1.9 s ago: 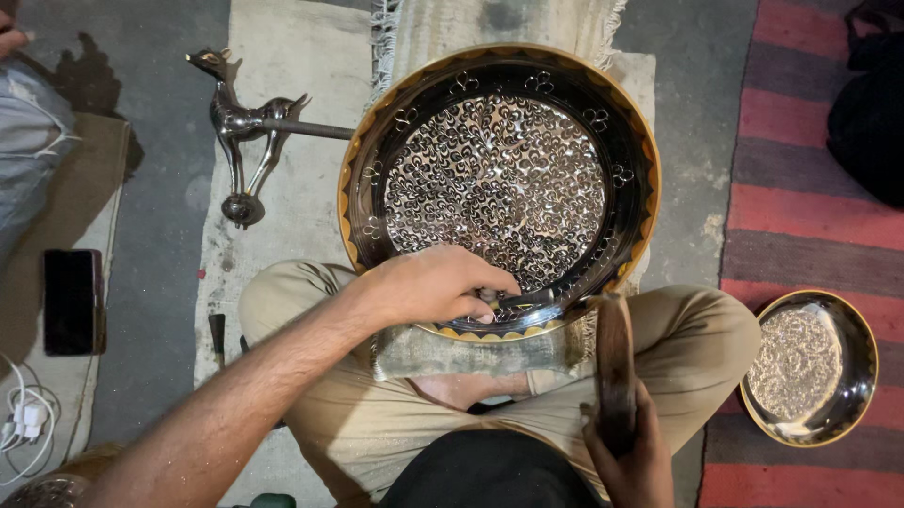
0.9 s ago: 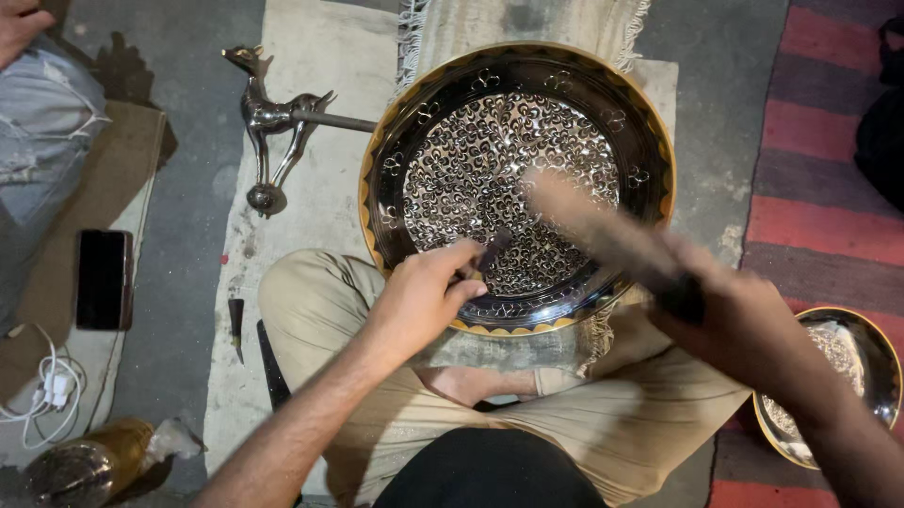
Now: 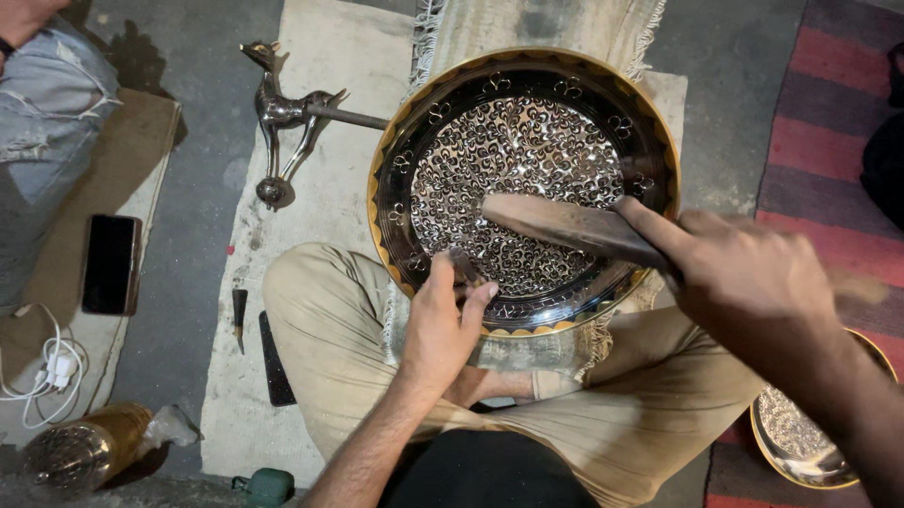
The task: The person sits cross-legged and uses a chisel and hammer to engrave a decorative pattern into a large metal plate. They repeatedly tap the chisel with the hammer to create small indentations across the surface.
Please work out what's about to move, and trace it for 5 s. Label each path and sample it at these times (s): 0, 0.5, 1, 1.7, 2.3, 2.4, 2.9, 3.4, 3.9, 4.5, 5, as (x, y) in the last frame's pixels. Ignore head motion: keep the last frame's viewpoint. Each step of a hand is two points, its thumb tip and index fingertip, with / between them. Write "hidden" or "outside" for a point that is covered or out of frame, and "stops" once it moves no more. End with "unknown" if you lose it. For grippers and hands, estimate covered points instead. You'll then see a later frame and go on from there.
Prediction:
small dark engraving chisel: (465, 272) (469, 266) (533, 274) (527, 277) (473, 260) (468, 264) (459, 273) (483, 256) (527, 282) (509, 262) (455, 266)
wooden hammer stick: (621, 240) (592, 205) (670, 310) (664, 316) (630, 231) (607, 208) (587, 190) (635, 235) (657, 327) (642, 281) (609, 220)
left hand: (492, 288)/(463, 267) (497, 282)/(469, 270) (526, 302)/(539, 261) (518, 299)/(535, 261) (493, 284)/(472, 264) (490, 284)/(465, 267) (485, 283)/(460, 278) (499, 276)/(481, 260) (511, 301)/(532, 267) (507, 287)/(510, 247) (480, 278)/(456, 272)
right hand: (678, 261)/(641, 207) (633, 250)/(599, 155) (661, 352)/(684, 284) (650, 355)/(673, 299) (665, 253)/(621, 184) (645, 256)/(612, 164) (614, 242)/(583, 132) (693, 278)/(662, 201) (649, 380)/(685, 322) (675, 323)/(673, 256) (653, 251)/(608, 171)

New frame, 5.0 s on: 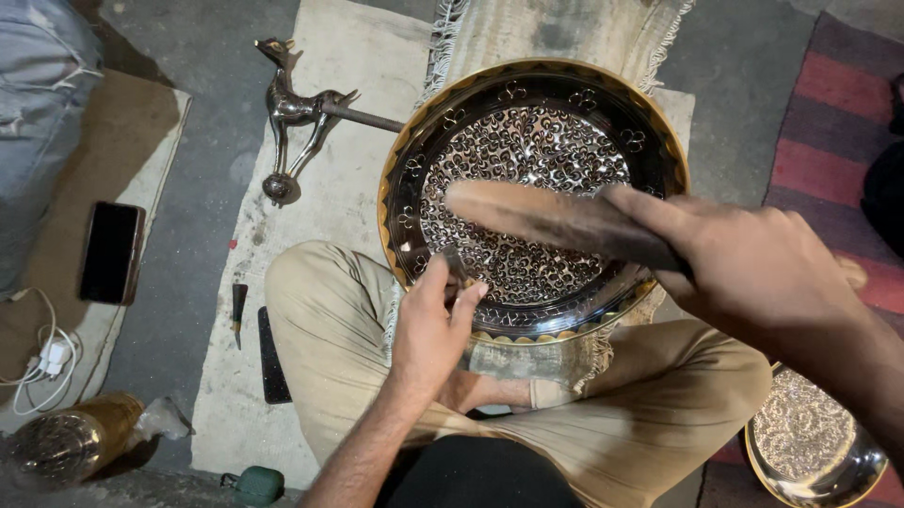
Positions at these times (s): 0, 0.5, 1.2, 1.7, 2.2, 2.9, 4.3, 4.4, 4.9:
small dark engraving chisel: (458, 271) (470, 271) (525, 290) (518, 272) (476, 259) (364, 301) (564, 325) (564, 327) (562, 335)
wooden hammer stick: (614, 233) (599, 219) (662, 338) (663, 296) (626, 239) (678, 229) (651, 404) (689, 412) (667, 432)
left hand: (483, 284)/(459, 277) (487, 288)/(468, 263) (506, 308)/(531, 276) (506, 299)/(519, 261) (484, 289)/(472, 255) (391, 321)/(374, 296) (542, 341)/(578, 321) (545, 343)/(579, 321) (540, 350)/(575, 331)
right hand: (656, 265)/(615, 185) (645, 267)/(610, 178) (642, 389)/(692, 331) (634, 348)/(672, 293) (636, 284)/(641, 204) (653, 266)/(713, 213) (637, 438)/(682, 401) (634, 446)/(672, 408) (612, 446)/(673, 411)

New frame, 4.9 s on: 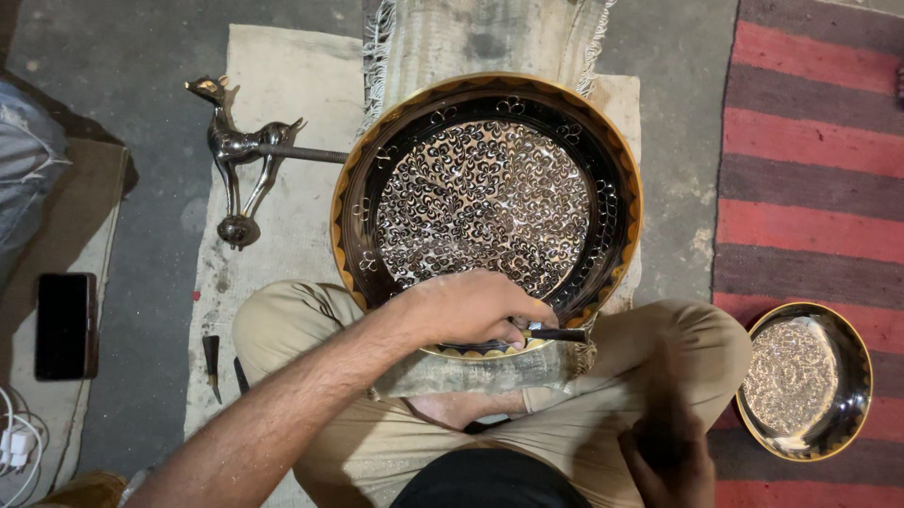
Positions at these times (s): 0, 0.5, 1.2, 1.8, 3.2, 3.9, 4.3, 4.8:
small dark engraving chisel: (547, 334) (543, 341) (533, 338) (523, 337) (505, 333) (448, 293) (440, 294) (451, 284)
wooden hammer stick: (664, 409) (623, 407) (606, 403) (626, 409) (600, 409) (601, 313) (578, 210) (570, 225)
left hand: (527, 352)/(558, 328) (517, 352)/(543, 338) (508, 351)/(535, 340) (495, 349)/(525, 331) (481, 345)/(508, 330) (473, 304)/(447, 285) (468, 302)/(438, 292) (479, 301)/(452, 287)
right hand: (614, 432)/(666, 388) (604, 440)/(644, 396) (589, 433)/(632, 397) (574, 432)/(613, 392) (568, 425)/(618, 383) (603, 354)/(618, 288) (598, 265)/(593, 171) (642, 252)/(584, 190)

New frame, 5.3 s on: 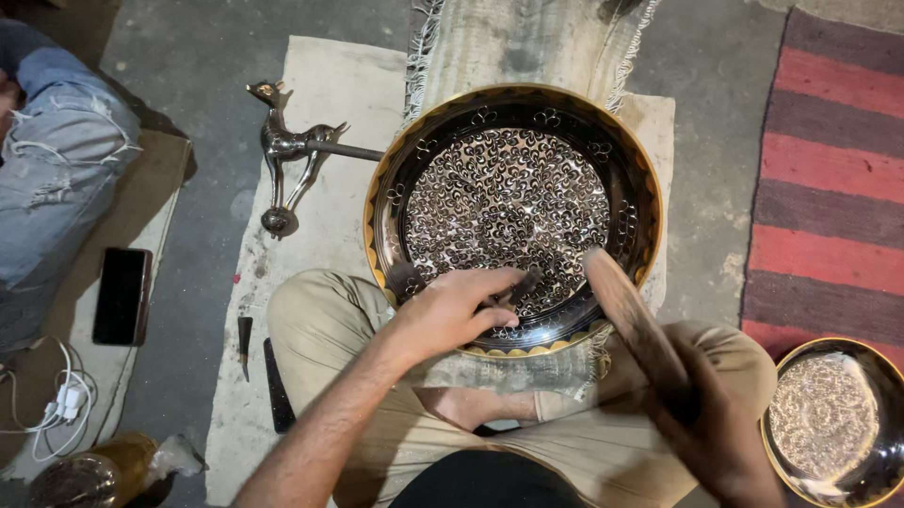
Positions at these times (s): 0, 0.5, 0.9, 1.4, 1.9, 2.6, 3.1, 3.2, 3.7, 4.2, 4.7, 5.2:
small dark engraving chisel: (516, 292) (534, 306) (538, 310) (494, 281) (467, 290) (462, 294) (510, 286) (521, 300) (519, 291) (460, 286) (452, 293) (457, 282)
wooden hammer stick: (653, 350) (636, 362) (665, 342) (632, 262) (590, 232) (565, 217) (644, 310) (641, 332) (672, 289) (607, 243) (582, 233) (622, 263)
left hand: (518, 321)/(525, 276) (524, 327)/(547, 291) (525, 329)/(553, 296) (499, 308)/(489, 270) (491, 307)/(466, 295) (489, 305)/(465, 292) (504, 317)/(507, 283) (511, 323)/(526, 281) (507, 317)/(519, 276) (483, 303)/(459, 285) (479, 302)/(452, 297) (479, 293)/(459, 271)
right hand: (644, 395)/(666, 337) (634, 414)/(666, 360) (644, 389)/(679, 330) (664, 304)/(660, 222) (666, 252)/(604, 207) (648, 258)/(576, 188) (660, 341)/(668, 285) (655, 367)/(663, 309) (654, 339)/(677, 295) (683, 261)/(615, 208) (623, 247)/(573, 181) (652, 294)/(640, 232)

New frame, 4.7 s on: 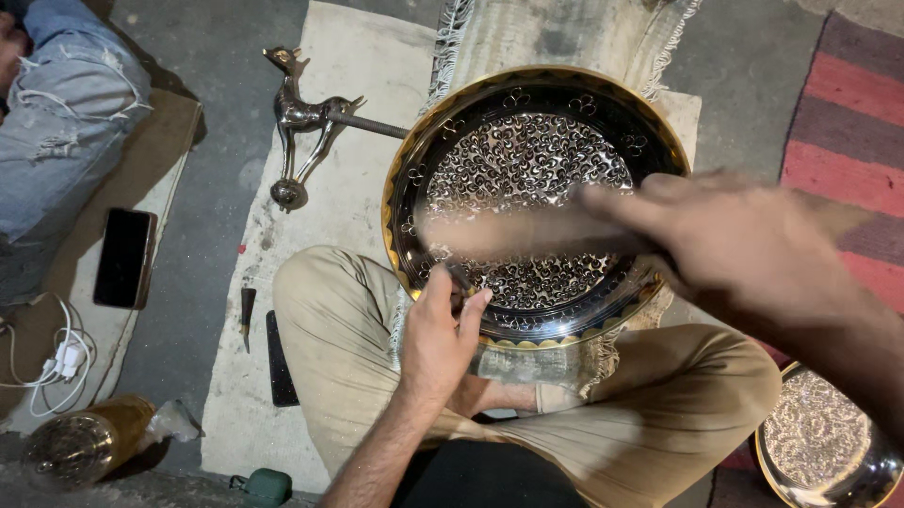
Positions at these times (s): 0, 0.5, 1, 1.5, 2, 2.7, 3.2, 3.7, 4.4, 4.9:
small dark engraving chisel: (460, 279) (467, 268) (526, 285) (503, 265) (466, 271) (507, 276) (520, 279) (526, 270) (541, 282) (552, 310)
wooden hammer stick: (600, 229) (637, 262) (663, 325) (641, 279) (617, 227) (645, 270) (662, 318) (651, 366) (720, 297) (698, 378)
left hand: (487, 291)/(460, 284) (489, 282)/(470, 258) (510, 309)/(530, 268) (499, 294)/(500, 254) (482, 287)/(460, 261) (502, 301)/(507, 267) (503, 305)/(516, 268) (529, 309)/(528, 263) (535, 315)/(544, 270) (539, 338)/(570, 301)
right hand: (640, 246)/(595, 175) (665, 296)/(659, 232) (646, 373)/(684, 320) (654, 311)/(655, 252) (674, 256)/(633, 191) (658, 305)/(670, 243) (638, 358)/(659, 302) (648, 407)/(679, 353) (675, 351)/(704, 313) (662, 414)/(691, 374)

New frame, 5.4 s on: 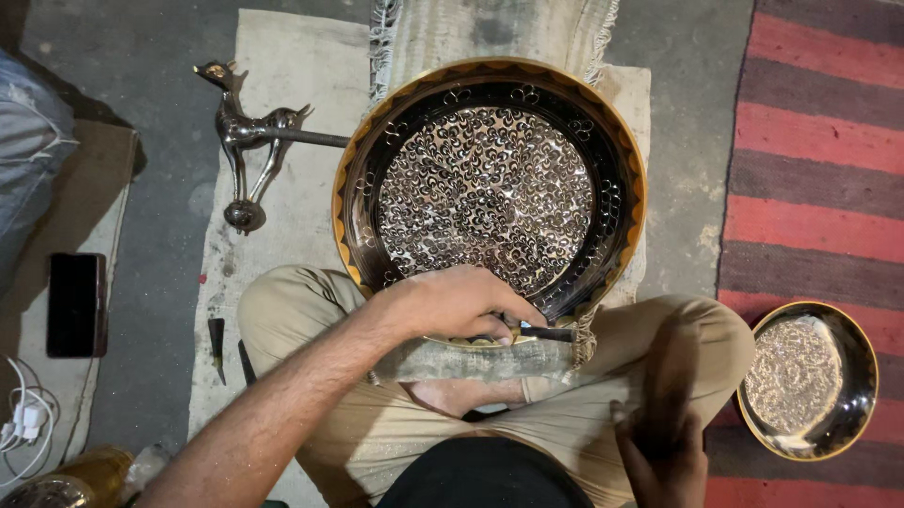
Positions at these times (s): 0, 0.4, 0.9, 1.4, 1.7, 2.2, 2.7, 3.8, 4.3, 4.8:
small dark engraving chisel: (537, 332) (535, 297) (527, 295) (511, 288) (530, 314) (524, 308) (528, 312) (515, 299) (521, 333) (517, 313)
wooden hammer stick: (665, 398) (632, 382) (634, 332) (643, 312) (659, 365) (645, 410) (646, 404) (653, 340) (635, 416) (658, 402)
left hand: (511, 348)/(551, 329) (520, 324)/(545, 285) (509, 319)/(529, 287) (501, 316)/(513, 280) (503, 337)/(535, 310) (508, 334)/(535, 305) (507, 333)/(538, 309) (494, 325)/(514, 294) (493, 344)/(527, 328) (494, 332)/(526, 308)
right hand: (617, 425)/(658, 384) (613, 423)/(656, 380) (633, 375)/(659, 316) (653, 351)/(662, 291) (621, 412)/(643, 363) (602, 432)/(645, 396) (600, 410)/(637, 374) (628, 385)/(659, 335) (585, 428)/(624, 388) (598, 407)/(647, 369)

